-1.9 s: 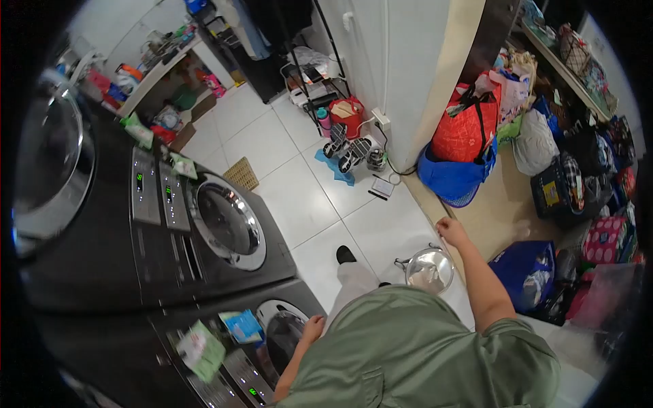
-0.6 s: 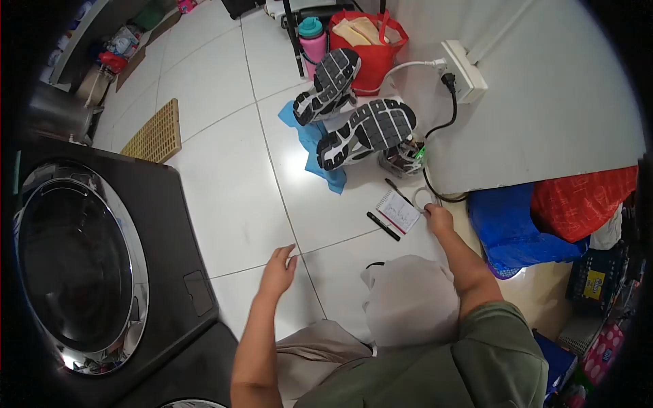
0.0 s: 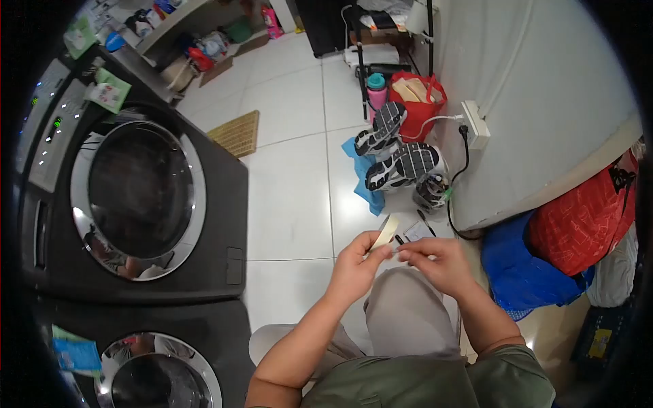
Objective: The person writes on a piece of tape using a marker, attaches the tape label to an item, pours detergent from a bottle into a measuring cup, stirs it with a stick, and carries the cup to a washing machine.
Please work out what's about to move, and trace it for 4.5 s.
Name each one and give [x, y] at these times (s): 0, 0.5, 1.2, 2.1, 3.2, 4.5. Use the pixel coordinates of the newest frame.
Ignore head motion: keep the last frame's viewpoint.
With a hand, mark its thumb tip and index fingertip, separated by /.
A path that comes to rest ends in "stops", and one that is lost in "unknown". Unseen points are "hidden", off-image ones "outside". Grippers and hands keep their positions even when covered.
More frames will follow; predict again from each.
roll of masking tape: [385, 235] [383, 354] [382, 345] [365, 298] [360, 353] [363, 355]
black marker: [407, 250] [407, 250] [407, 250] [401, 242] [414, 324] [408, 331]
left hand: [390, 251]/[391, 241] [384, 342]/[393, 326] [374, 343]/[367, 346] [353, 315]/[343, 302] [365, 377]/[358, 368] [367, 382]/[361, 368]
right hand: [407, 252]/[402, 242] [413, 341]/[397, 341] [436, 251]/[439, 249] [399, 247]/[403, 246] [399, 336]/[399, 322] [380, 347]/[385, 340]

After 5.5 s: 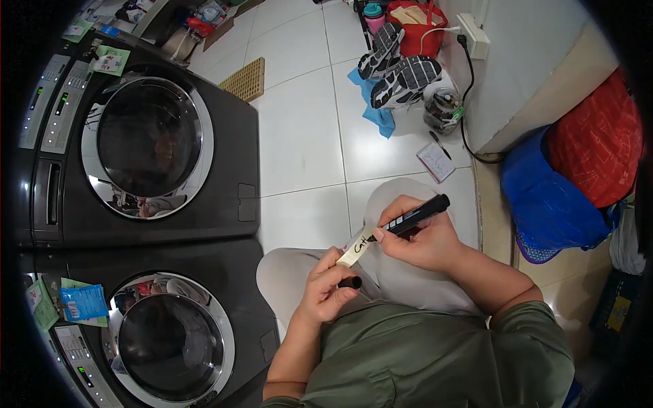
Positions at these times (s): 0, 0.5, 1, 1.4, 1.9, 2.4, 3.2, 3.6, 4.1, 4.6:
black marker: [410, 217] [429, 199] [422, 212] [422, 213] [426, 214] [428, 211] [423, 214] [423, 216] [439, 202] [430, 205]
black marker cap: [350, 283] [344, 290] [342, 289] [342, 289] [340, 289] [337, 286] stops
left hand: [359, 296]/[356, 281] [349, 303]/[353, 289] [340, 300]/[351, 293] [340, 300]/[354, 292] [338, 301]/[351, 292] [334, 296]/[352, 289] [329, 292]/[350, 285] [328, 291]/[349, 285] [324, 292]/[351, 286] [330, 291]/[352, 284]
right hand: [377, 235]/[385, 231] [393, 221]/[400, 217] [387, 233]/[394, 226] [387, 234]/[396, 226] [391, 234]/[400, 228] [393, 228]/[402, 226] [387, 231]/[396, 227] [388, 233]/[397, 232] [406, 214]/[413, 212] [396, 218]/[403, 217]

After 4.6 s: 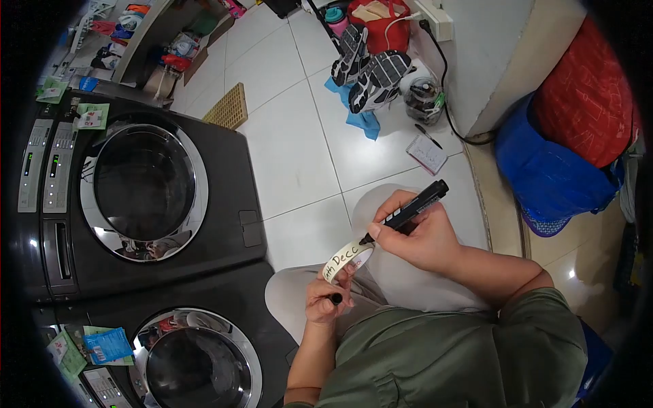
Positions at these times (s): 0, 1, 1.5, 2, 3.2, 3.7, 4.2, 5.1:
roll of masking tape: [347, 263] [309, 254] [342, 271] [313, 268] [348, 270] [314, 270] hidden hidden
black marker: [406, 211] [384, 278] [449, 229] hidden [445, 149] stops
handwritten tape label: hidden hidden hidden hidden [355, 265] [336, 244] [290, 285] [476, 128]
left hand: [327, 308]/[348, 298] [346, 304]/[336, 289] [349, 326]/[331, 289] [305, 266]/[302, 254] [363, 288]/[350, 270] [337, 271]/[328, 255] [282, 306]/[279, 307] [344, 183]/[339, 149]
right hand: [373, 230]/[381, 227] [369, 294]/[360, 279] [427, 242]/[417, 237] [428, 138]/[433, 130] [341, 241]/[344, 234] [343, 226]/[350, 218] [295, 277]/[274, 248] [491, 140]/[469, 119]

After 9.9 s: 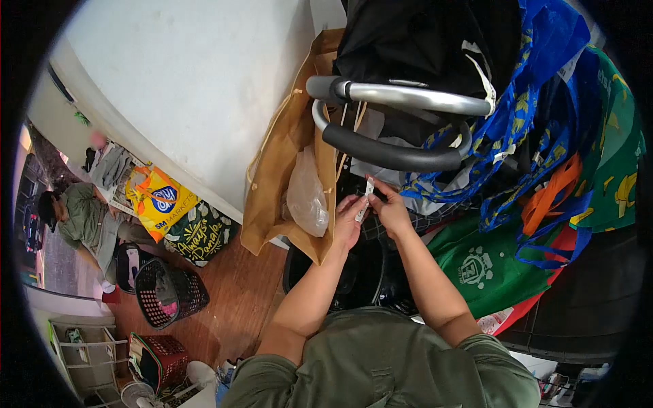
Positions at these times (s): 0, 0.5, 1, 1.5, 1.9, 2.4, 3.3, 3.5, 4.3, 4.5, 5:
handwritten tape label: [364, 201] [367, 205] [387, 228] [411, 244] [410, 256] [420, 259] [433, 272] [430, 266] [421, 264] [410, 260] [410, 224]
brown paper bag: [294, 173] [294, 173] [294, 173] [294, 173] [294, 173] [294, 173] [294, 173] [294, 173] [294, 173] [282, 176] [278, 149]
translucent grey plastic bag: [375, 168] [375, 168] [375, 168] [375, 168] [375, 168] [375, 168] [375, 168] [375, 168] [397, 178] [400, 177] [414, 177]
left hand: [359, 198]/[359, 198] [354, 197]/[361, 196] [348, 214]/[366, 217] [391, 247]/[388, 247] [395, 260]/[390, 260] [392, 244]/[385, 236] [424, 207]/[419, 200] [446, 222]/[445, 204] [365, 191]/[377, 170] [377, 197]/[389, 182] [395, 176]/[394, 167]
right hand: [369, 195]/[366, 177] [374, 202]/[374, 182] [399, 232]/[405, 212] [425, 251]/[430, 234] [435, 257]/[439, 241] [439, 263]/[441, 261] [450, 271]/[453, 268] [447, 267]/[450, 264] [439, 260]/[442, 258] [429, 257]/[432, 253] [429, 222]/[432, 218]

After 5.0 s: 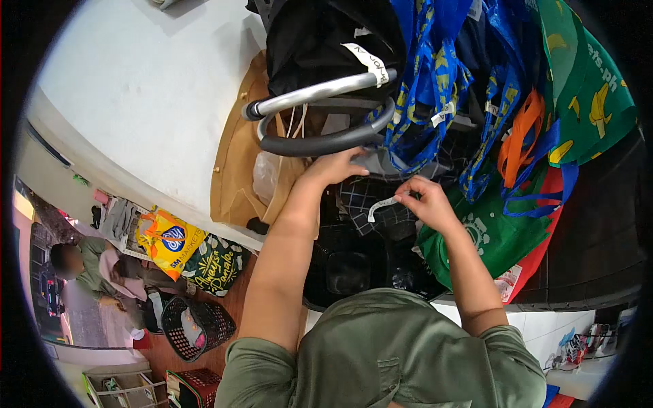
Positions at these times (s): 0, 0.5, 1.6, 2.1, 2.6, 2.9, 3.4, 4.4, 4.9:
handwritten tape label: [382, 205] [346, 210] [342, 211] [341, 217] [339, 216] [341, 214] [343, 209] [348, 180] [343, 185]
brown paper bag: [255, 168] [270, 187] [270, 187] [270, 187] [270, 187] [270, 187] [275, 194] [281, 192] [281, 192]
translucent grey plastic bag: [383, 163] [351, 159] [351, 159] [351, 159] [351, 159] [351, 159] [351, 159] [337, 164] [334, 156]
left hand: [362, 167]/[360, 158] [336, 193]/[338, 188] [333, 206]/[338, 196] [336, 202]/[338, 196] [338, 204]/[340, 197] [339, 202]/[340, 197] [334, 207]/[319, 185] [346, 198]/[347, 199] [345, 198]/[346, 204]
right hand: [399, 199]/[402, 195] [363, 197]/[359, 194] [346, 197]/[318, 181] [346, 196]/[328, 182] [345, 197]/[329, 184] [348, 194]/[334, 180] [349, 192]/[323, 179] [349, 154]/[333, 134] [342, 155]/[329, 135]

